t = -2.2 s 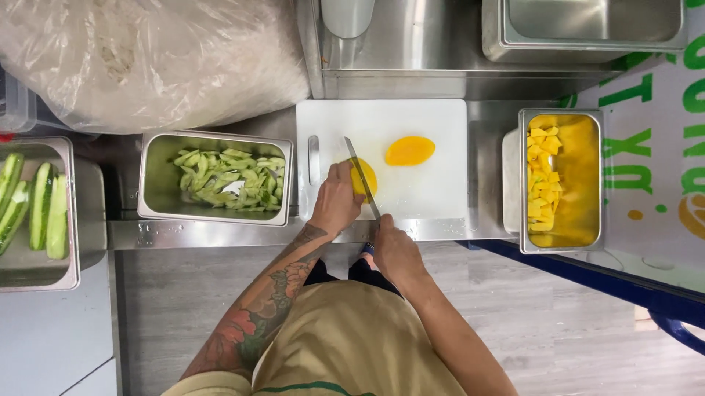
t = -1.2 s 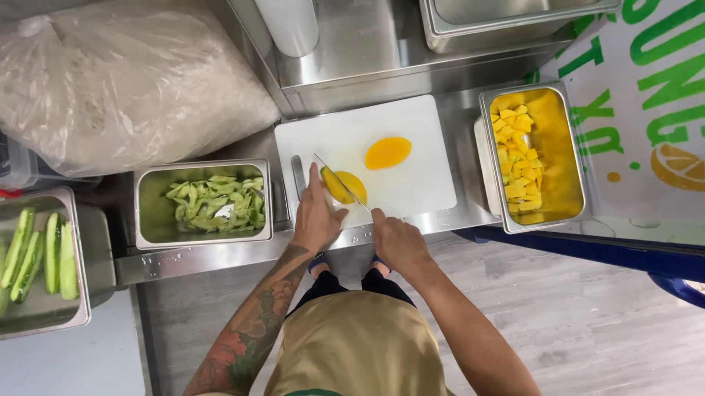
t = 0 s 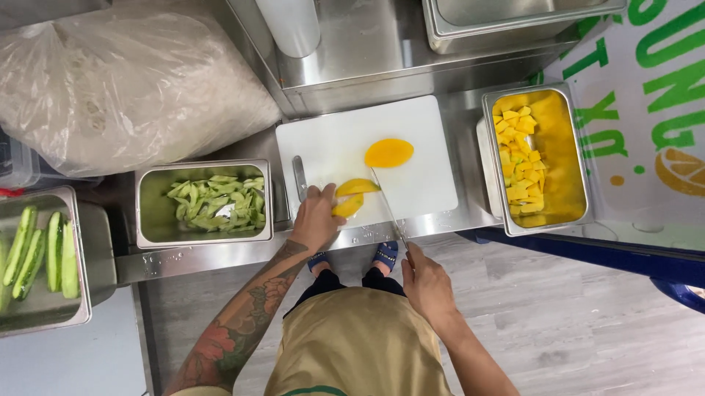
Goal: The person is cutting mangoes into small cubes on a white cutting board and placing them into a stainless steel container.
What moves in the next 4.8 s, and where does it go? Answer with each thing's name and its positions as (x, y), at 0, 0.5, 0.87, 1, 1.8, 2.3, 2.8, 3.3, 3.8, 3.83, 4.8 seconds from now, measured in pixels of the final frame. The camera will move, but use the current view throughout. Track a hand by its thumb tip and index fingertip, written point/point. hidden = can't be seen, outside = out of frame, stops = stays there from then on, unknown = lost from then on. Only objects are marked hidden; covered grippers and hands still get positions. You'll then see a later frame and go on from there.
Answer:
wide-bladed kitchen knife: (391, 216) (381, 196) (372, 197) (370, 204) (359, 203) (359, 198) (347, 199) (341, 203) (392, 216) (392, 218) (528, 235)
yellow mango half: (351, 196) (356, 187) (357, 185) (357, 184) (353, 184) (352, 182) (348, 182) (347, 184) (354, 186) (355, 185) hidden
left hand: (342, 221)/(335, 188) (352, 204)/(351, 178) (355, 200)/(353, 181) (353, 197)/(353, 185) (347, 197)/(346, 187) (343, 196)/(341, 185) (333, 197)/(335, 187) (332, 201)/(331, 194) (356, 191)/(346, 164) (360, 192)/(350, 164) (566, 152)/(556, 132)
right hand: (406, 260)/(410, 242) (397, 237)/(400, 220) (388, 243)/(395, 225) (382, 253)/(395, 234) (373, 256)/(390, 249) (378, 247)/(385, 239) (368, 245)/(376, 241) (354, 256)/(369, 244) (392, 258)/(393, 260) (392, 259)/(391, 262) (498, 281)/(491, 278)

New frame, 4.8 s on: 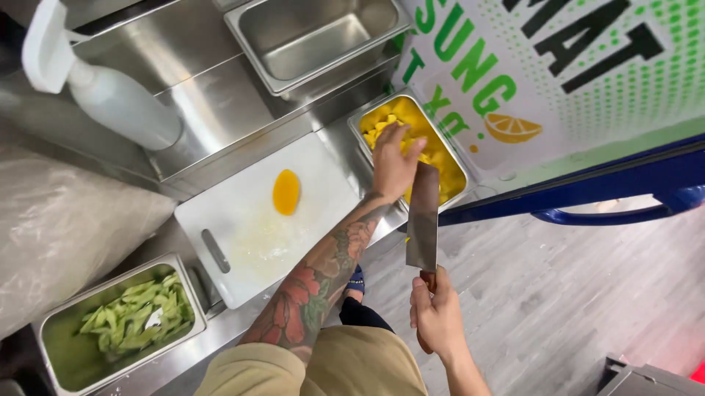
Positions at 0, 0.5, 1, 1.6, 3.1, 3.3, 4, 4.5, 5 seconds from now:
wide-bladed kitchen knife: (423, 223) (442, 171) (447, 191) (463, 176) (332, 234) (298, 233) (281, 243) (276, 231) (318, 279)
yellow mango half: (286, 191) (293, 186) (277, 216) (282, 208) (277, 221) (273, 222) (274, 220) (272, 220) (281, 229)
left hand: (421, 141)/(408, 128) (305, 193)/(284, 180) (279, 215)/(264, 219) (305, 208)/(278, 198) (269, 221)/(253, 215) (274, 229)/(266, 226) (268, 227)/(264, 217) (274, 242)/(273, 203) (291, 250)/(287, 222)
right hand: (415, 276)/(412, 274) (473, 216)/(467, 194) (494, 214)/(479, 203) (505, 209)/(492, 197) (366, 281)/(364, 258) (320, 276)/(318, 254) (298, 288)/(306, 276) (297, 271)/(301, 263) (360, 329)/(360, 314)

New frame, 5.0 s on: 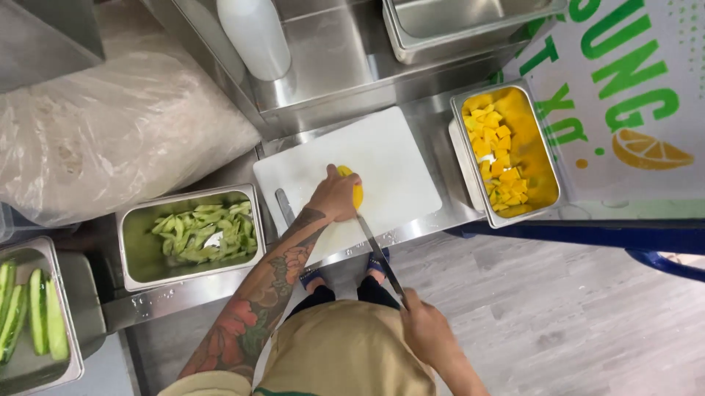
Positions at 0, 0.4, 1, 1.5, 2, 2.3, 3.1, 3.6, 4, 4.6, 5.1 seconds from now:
wide-bladed kitchen knife: (374, 245) (408, 222) (402, 202) (391, 191) (394, 199) (379, 201) (366, 209) (358, 205) stops
left hand: (356, 210)/(359, 183) (341, 216)/(356, 190) (310, 269)/(315, 223) (358, 195)/(338, 173) (356, 200)/(355, 178) (358, 205)/(346, 188) (349, 206)/(349, 192) (346, 207)/(346, 194) stops
right hand: (404, 304)/(406, 290) (426, 275)/(430, 259) (418, 248)/(422, 232) (412, 233)/(412, 215) (417, 242)/(417, 227) (396, 248)/(396, 227) (375, 269)/(391, 238) (367, 270)/(384, 245) (363, 270)/(381, 245) (362, 267)/(382, 243) (361, 269)/(380, 250)

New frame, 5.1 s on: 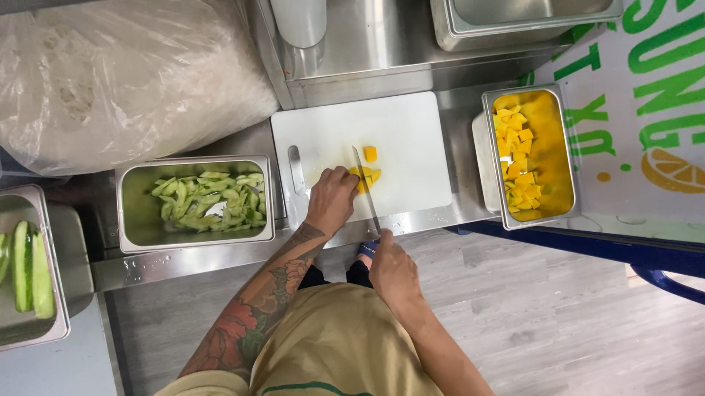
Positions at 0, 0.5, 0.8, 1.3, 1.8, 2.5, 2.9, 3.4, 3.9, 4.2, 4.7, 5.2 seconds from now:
wide-bladed kitchen knife: (367, 191) (366, 192) (359, 198) (357, 187) (372, 211) (386, 190) (364, 201) (549, 225) (584, 211) (600, 201) (463, 183) (321, 172)
yellow mango half: (365, 176) (364, 176) (361, 179) (360, 176) (367, 170) (358, 173) (356, 171) (547, 192) hidden hidden hidden hidden
left hand: (355, 194)/(355, 185) (353, 194)/(354, 182) (348, 193)/(348, 183) (347, 195)/(346, 185) (360, 185)/(354, 175) (350, 203)/(332, 147) (356, 194)/(349, 148) (523, 201)/(551, 154) (561, 204)/(566, 193) (557, 182)/(558, 179) (457, 195)/(446, 187) (205, 293)/(207, 296)
right hand: (363, 258)/(385, 240) (371, 253)/(386, 233) (365, 259)/(380, 237) (378, 239)/(382, 224) (375, 264)/(384, 227) (399, 232)/(397, 239) (380, 232)/(379, 236) (543, 272)/(550, 254) (575, 271)/(582, 251) (588, 270)/(596, 248) (473, 243)/(467, 238) (347, 218)/(351, 214)

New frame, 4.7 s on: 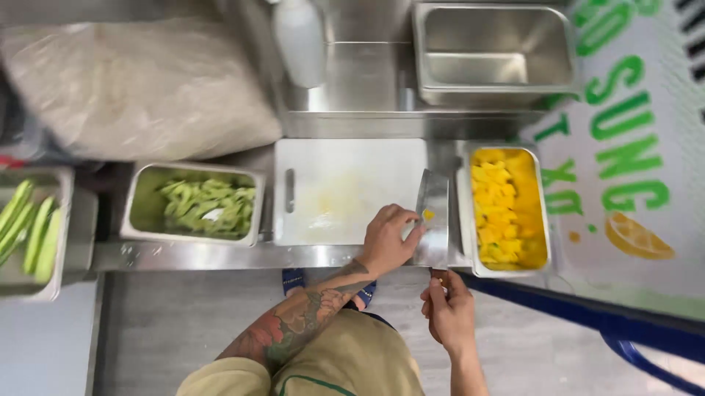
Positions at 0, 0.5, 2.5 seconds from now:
wide-bladed kitchen knife: (433, 222) (307, 191) hidden
left hand: (420, 229)/(412, 221) (172, 283)/(174, 287) (80, 290)/(81, 294)
right hand: (434, 281)/(430, 276) (322, 238)/(327, 235) unknown

